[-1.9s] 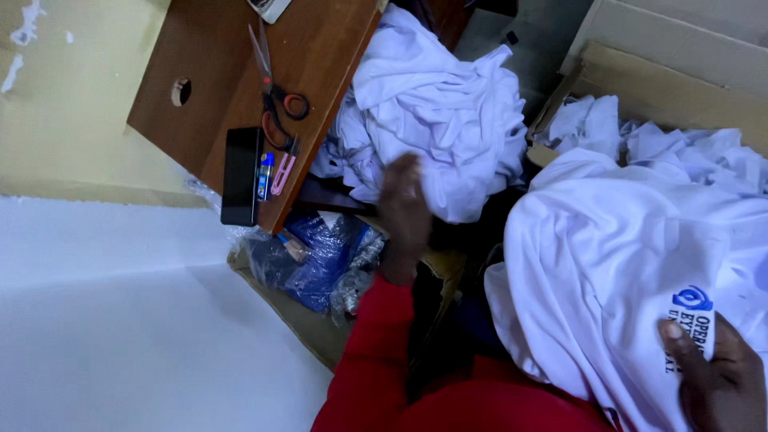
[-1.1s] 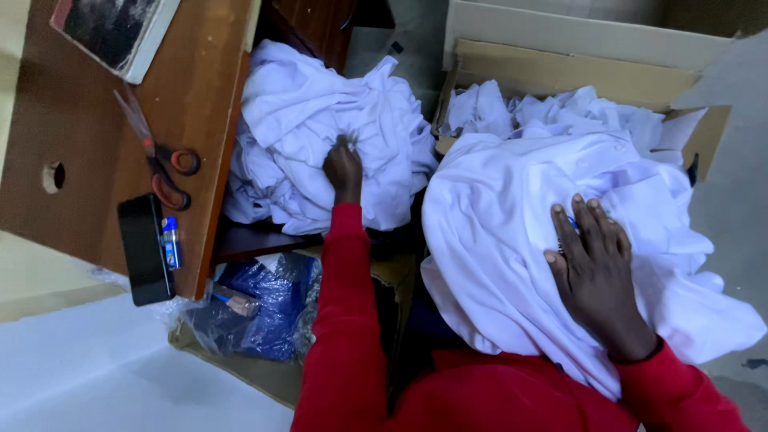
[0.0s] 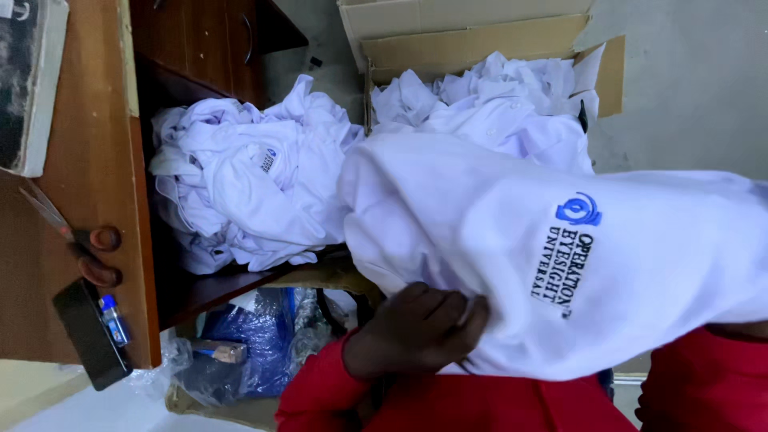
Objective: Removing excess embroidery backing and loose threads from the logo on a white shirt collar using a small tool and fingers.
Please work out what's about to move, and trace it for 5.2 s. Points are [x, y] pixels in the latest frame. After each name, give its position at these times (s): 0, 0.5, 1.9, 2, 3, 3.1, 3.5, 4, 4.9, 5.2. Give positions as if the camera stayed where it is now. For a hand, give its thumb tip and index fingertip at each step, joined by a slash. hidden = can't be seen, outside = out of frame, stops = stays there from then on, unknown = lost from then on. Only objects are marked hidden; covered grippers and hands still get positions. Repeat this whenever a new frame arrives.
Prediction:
white polo shirt with embroidered logo: [516, 258] [499, 246] [477, 235] [476, 236] [473, 244] stops
small pink thread snips: [471, 380] [495, 364] [494, 242] [496, 243] [495, 240] [496, 242] [495, 243] [498, 233] [498, 245] [498, 245]
left hand: [463, 313]/[472, 297] [496, 346]/[511, 328] [498, 253]/[493, 230] [499, 252]/[493, 229] [496, 249]/[493, 228] [498, 250]/[494, 227] [498, 251]/[493, 227] [496, 241]/[497, 227] [497, 250]/[499, 228] [498, 252]/[501, 229]
right hand: [718, 80]/[717, 87] [553, 300]/[553, 243] [551, 270]/[560, 244] [552, 272]/[560, 246] [554, 276]/[562, 251] [555, 277]/[562, 252] [555, 280]/[563, 256] [554, 283]/[562, 259] [555, 316]/[561, 293] [554, 313]/[559, 291]

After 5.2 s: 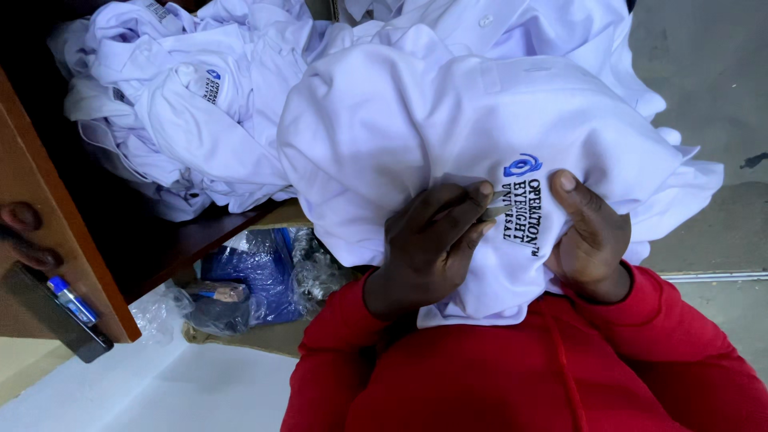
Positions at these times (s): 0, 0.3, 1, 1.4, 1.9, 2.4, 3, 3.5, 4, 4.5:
small pink thread snips: [488, 212] [494, 204] [489, 209] [491, 220] [498, 216] [499, 209] [495, 228] [500, 222] [489, 236] [495, 236]
left hand: [489, 219]/[493, 191] [488, 214]/[499, 195] [485, 215]/[492, 192] [486, 225]/[491, 197] [492, 224]/[500, 201] [486, 218]/[500, 203] [489, 234]/[496, 205] [489, 225]/[501, 212] [493, 235]/[497, 207] [490, 239]/[499, 212]
right hand: [556, 247]/[564, 223] [557, 246]/[565, 222] [559, 243]/[566, 220] [561, 242]/[568, 219] [562, 242]/[568, 220] [561, 237]/[567, 215] [562, 234]/[567, 214] [561, 231]/[565, 212] stops

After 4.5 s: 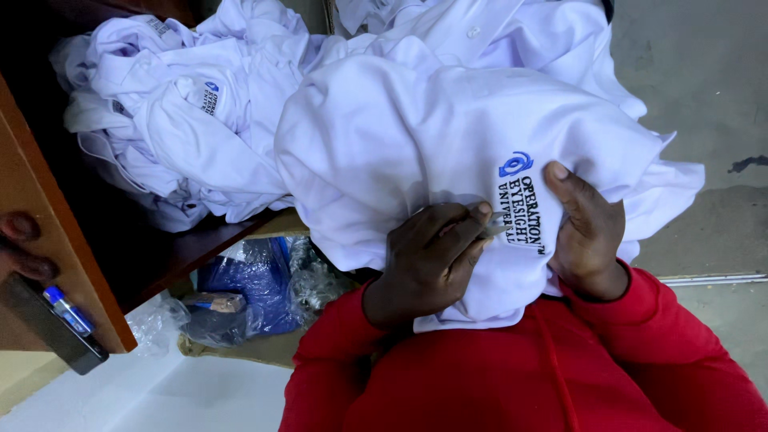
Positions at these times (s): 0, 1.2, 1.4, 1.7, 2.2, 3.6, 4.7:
right hand: [553, 229]/[555, 213] [556, 219]/[556, 204] [556, 219]/[556, 204] [555, 216]/[555, 202] [554, 212]/[552, 199] [526, 191]/[522, 178] [541, 200]/[531, 183]

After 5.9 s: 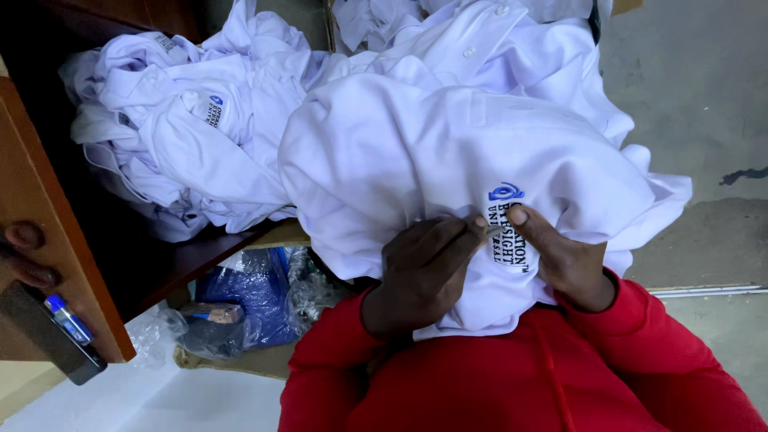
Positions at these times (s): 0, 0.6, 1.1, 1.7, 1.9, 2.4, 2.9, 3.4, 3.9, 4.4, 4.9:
left hand: [479, 241]/[489, 230] [491, 243]/[490, 217] [495, 244]/[493, 216] [497, 244]/[496, 214] [496, 243]/[495, 214] [499, 242]/[496, 214] [485, 232]/[489, 223] [486, 232]/[491, 218] [489, 235]/[492, 209] [492, 234]/[493, 210] [487, 227]/[490, 215]
right hand: [539, 213]/[534, 191] [540, 214]/[539, 187] [531, 217]/[536, 186] [533, 214]/[535, 179] [533, 218]/[530, 189] [534, 216]/[529, 191] [536, 215]/[530, 192] [533, 214]/[527, 193] [549, 206]/[542, 181] [541, 206]/[535, 183] [527, 211]/[569, 165]

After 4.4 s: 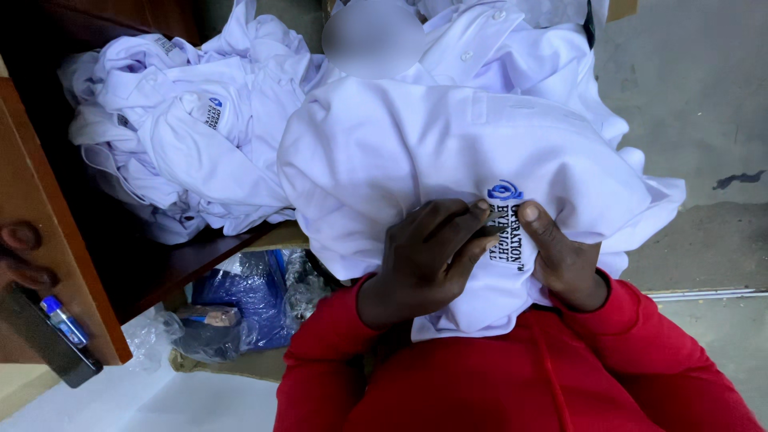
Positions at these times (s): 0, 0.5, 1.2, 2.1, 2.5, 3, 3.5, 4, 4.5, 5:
small pink thread snips: [484, 232] [491, 220] [472, 260] [458, 231] [463, 229] [471, 227] [475, 227] [473, 241] [475, 241] [478, 235]
left hand: [490, 233]/[491, 209] [485, 226]/[488, 214] [479, 279]/[474, 250] [476, 244]/[460, 182] [465, 239]/[458, 200] [469, 233]/[474, 208] [479, 236]/[481, 202] [478, 251]/[475, 218] [478, 248]/[480, 216] [476, 242]/[481, 221]
right hand: [538, 207]/[532, 184] [525, 212]/[565, 166] [532, 250]/[531, 213] [532, 230]/[518, 209] [533, 228]/[523, 205] [529, 230]/[521, 204] [534, 225]/[526, 199] [536, 223]/[509, 210] [530, 225]/[504, 210] [530, 227]/[512, 213]

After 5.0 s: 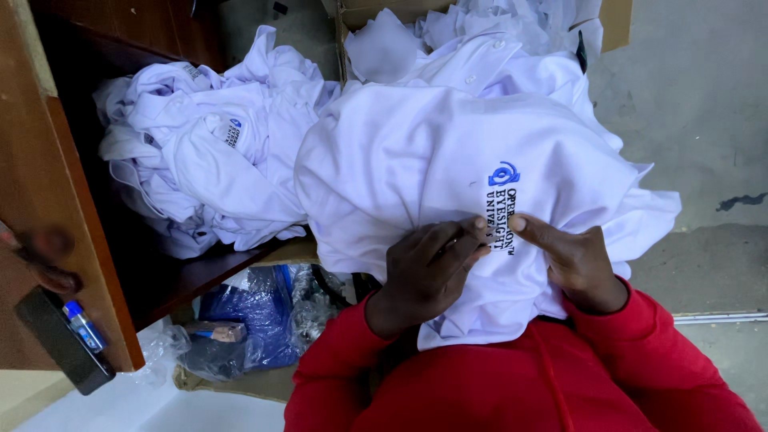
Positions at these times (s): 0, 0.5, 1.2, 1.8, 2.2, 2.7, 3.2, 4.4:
right hand: [534, 238]/[517, 224] [529, 244]/[523, 220] [529, 227]/[524, 191] [531, 218]/[523, 170] [521, 235]/[512, 216] [526, 231]/[506, 219] [518, 228]/[511, 219] [529, 228]/[508, 210]

